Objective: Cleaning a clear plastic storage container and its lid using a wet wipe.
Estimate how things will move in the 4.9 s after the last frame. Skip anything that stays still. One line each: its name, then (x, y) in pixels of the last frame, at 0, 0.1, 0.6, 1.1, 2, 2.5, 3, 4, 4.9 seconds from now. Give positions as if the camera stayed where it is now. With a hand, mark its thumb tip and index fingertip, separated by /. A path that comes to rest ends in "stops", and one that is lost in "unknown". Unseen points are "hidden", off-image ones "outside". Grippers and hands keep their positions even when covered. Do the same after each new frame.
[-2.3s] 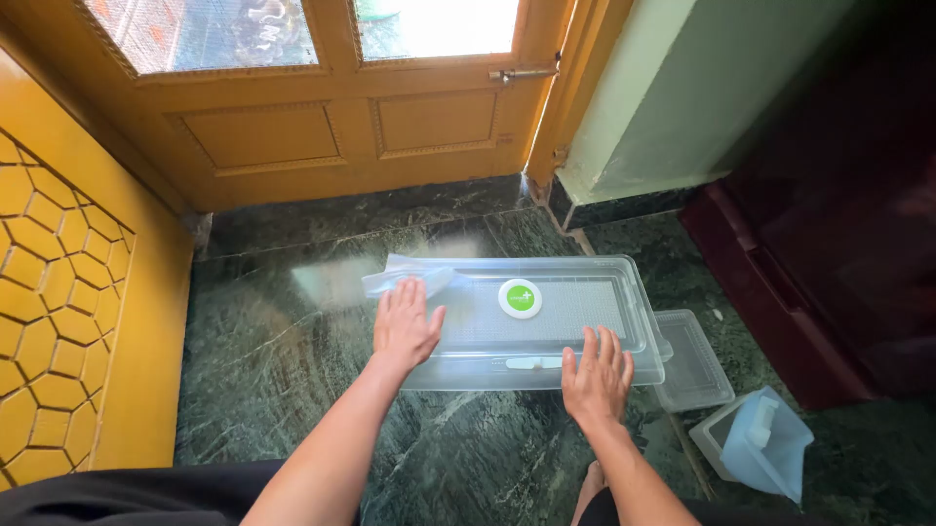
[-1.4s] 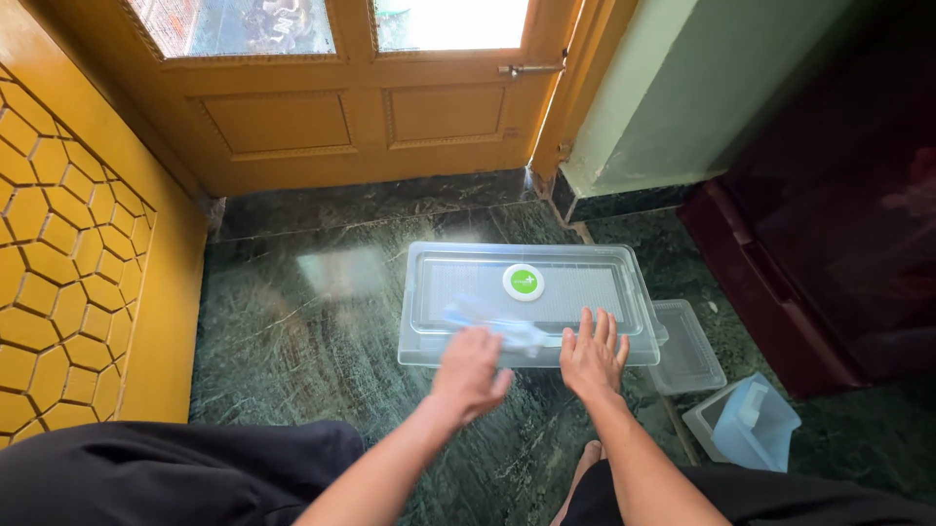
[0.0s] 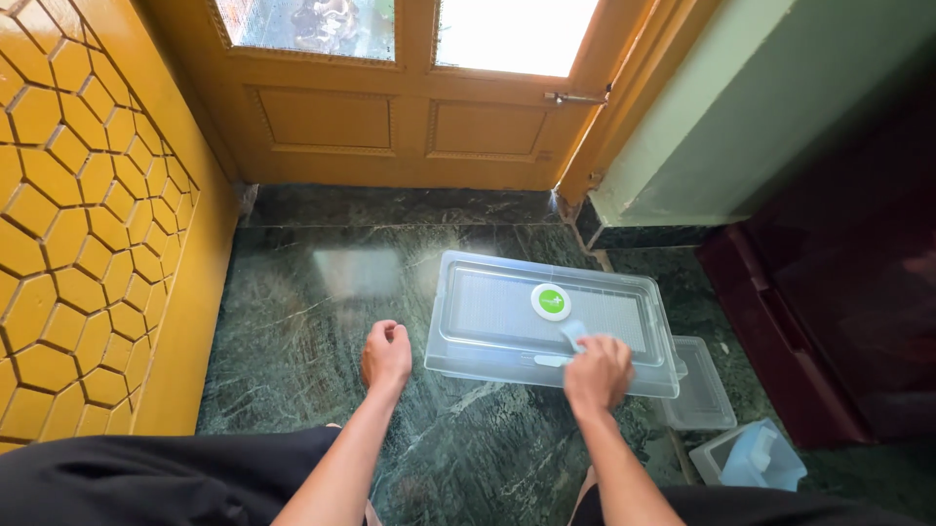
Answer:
white wet wipe: (576, 335) (573, 351) (427, 331) (557, 337) (618, 355) (567, 358) (567, 361) (614, 371) (541, 409)
left hand: (401, 325)/(399, 323) (409, 327)/(407, 326) (403, 313)/(427, 318) (435, 323)/(414, 309) (505, 367)/(485, 319) (505, 400)/(491, 326) (508, 399)/(492, 326) (507, 397)/(493, 328) (499, 388)/(507, 337)
right hand: (583, 348)/(574, 336) (579, 360)/(574, 351) (457, 341)/(438, 326) (517, 363)/(546, 341) (586, 391)/(611, 366) (549, 408)/(556, 371) (552, 406)/(558, 369) (592, 385)/(594, 373) (583, 393)/(577, 401)

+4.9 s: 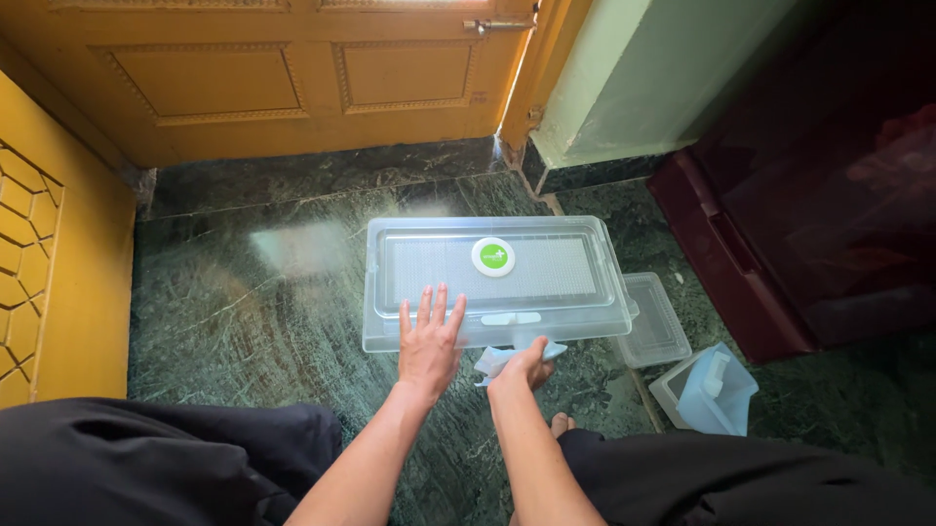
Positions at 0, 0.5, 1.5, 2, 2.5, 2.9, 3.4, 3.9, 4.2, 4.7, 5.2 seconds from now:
white wet wipe: (505, 359) (494, 367) (478, 383) (520, 371) (501, 371) (473, 387) (467, 383) (469, 391) (481, 382) (467, 387) (458, 392)
left hand: (457, 345)/(459, 293) (465, 351)/(465, 309) stops
right hand: (544, 337)/(540, 346) (521, 337)/(507, 331) (502, 332)/(489, 332) (567, 339)/(547, 332) (542, 326)/(520, 319) (496, 328)/(480, 327) (496, 328)/(492, 327) (504, 325)/(504, 334) (527, 323)/(509, 322) (506, 324)/(483, 323) (482, 330)/(480, 327)

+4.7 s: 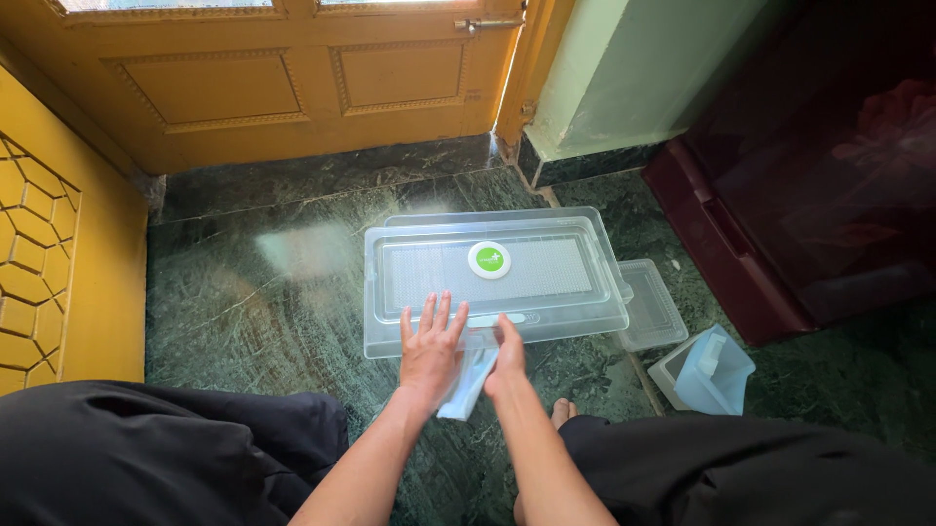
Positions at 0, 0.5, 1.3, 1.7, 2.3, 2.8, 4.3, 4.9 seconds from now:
white wet wipe: (468, 378) (460, 384) (473, 379) (465, 391) (522, 335) (524, 340) (536, 331) (537, 328)
right hand: (505, 315)/(482, 315) (481, 322)/(479, 319) (513, 312)/(493, 314) (509, 333)/(498, 334) (505, 339)/(526, 310) (515, 337)/(546, 306) (498, 335)/(514, 303) (494, 333)/(509, 301)

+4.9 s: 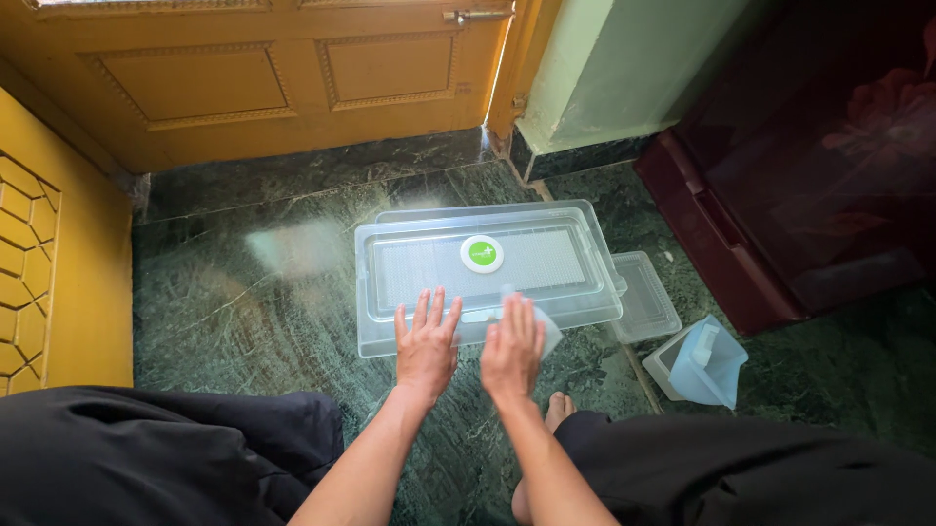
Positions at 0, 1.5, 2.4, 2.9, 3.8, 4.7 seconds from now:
clear plastic lid with green round dial: (484, 279) (484, 279) (492, 225) (490, 105) (470, 263) (538, 294)
white wet wipe: (532, 323) (528, 333) (521, 298) (617, 76) (495, 242) (478, 192)
left hand: (453, 341)/(458, 298) (448, 340)/(456, 297) (439, 300)/(449, 252) (450, 139)/(455, 134) (411, 305)/(451, 306) (476, 349)/(486, 343)
right hand: (489, 328)/(504, 296) (521, 328)/(547, 299) (549, 259)/(559, 249) (634, 25)/(621, 33) (478, 319)/(459, 254) (450, 252)/(456, 188)

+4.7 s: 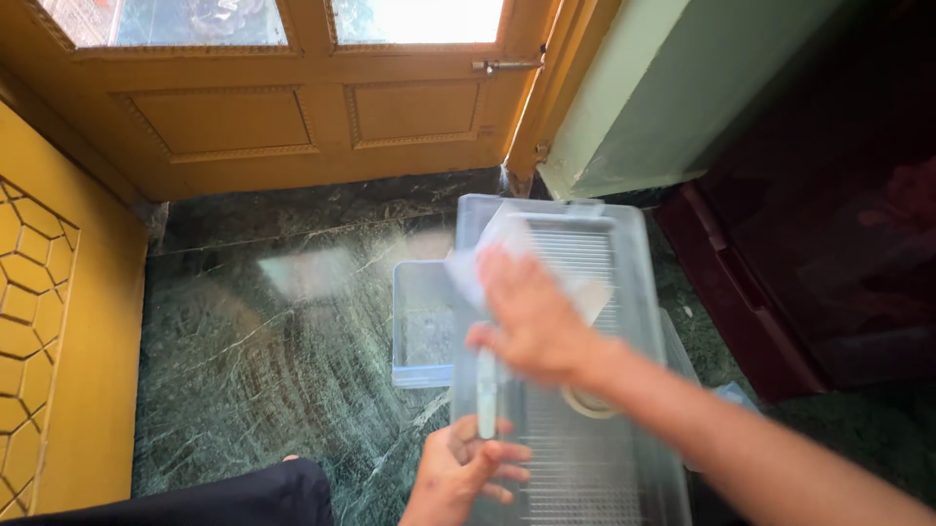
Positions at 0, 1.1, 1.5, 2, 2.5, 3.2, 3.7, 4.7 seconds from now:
clear plastic lid with green round dial: (563, 377) (565, 371) (573, 366) (574, 367) (543, 353) (318, 301) (299, 301) (452, 328)
white wet wipe: (505, 270) (510, 303) (547, 212) (599, 217) (497, 282) (518, 398) (547, 356) (514, 283)
left hand: (495, 445)/(503, 426) (518, 469)/(512, 432) (531, 469)/(516, 422) (519, 452)/(516, 425) (494, 449)/(493, 412) (311, 408)/(361, 369) (311, 406)/(361, 371) (418, 406)/(456, 397)
right hand: (472, 336)/(481, 262) (448, 357)/(477, 288) (489, 251)/(506, 185) (540, 218)/(567, 176) (456, 341)/(448, 283) (503, 463)/(511, 457) (501, 390)/(497, 371) (488, 325)/(482, 275)

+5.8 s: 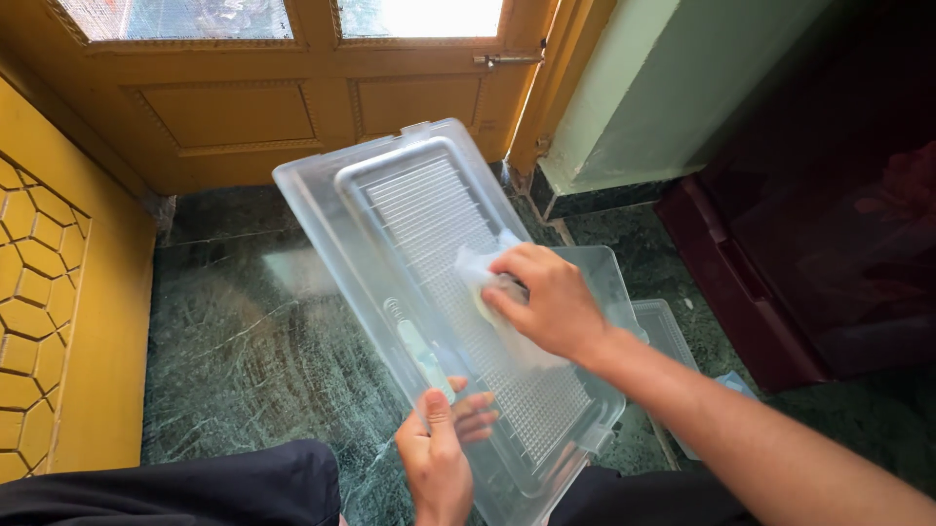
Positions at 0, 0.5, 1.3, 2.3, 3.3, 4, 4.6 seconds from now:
clear plastic lid with green round dial: (459, 316) (471, 314) (459, 305) (451, 325) (334, 301) (501, 192) (444, 265)
white wet wipe: (494, 278) (452, 308) (479, 303) (484, 293) (465, 406) (686, 159) (618, 230)
left hand: (431, 391)/(460, 382) (444, 383)/(473, 381) (428, 382)/(462, 378) (408, 378)/(446, 374) (330, 388)/(369, 357) (353, 304)/(329, 305) (429, 301)/(415, 269)
right hand: (488, 303)/(487, 276) (467, 346)/(445, 328) (476, 353)/(453, 328) (500, 310)/(518, 255) (494, 478)/(458, 412) (692, 155)/(695, 136) (633, 222)/(626, 224)

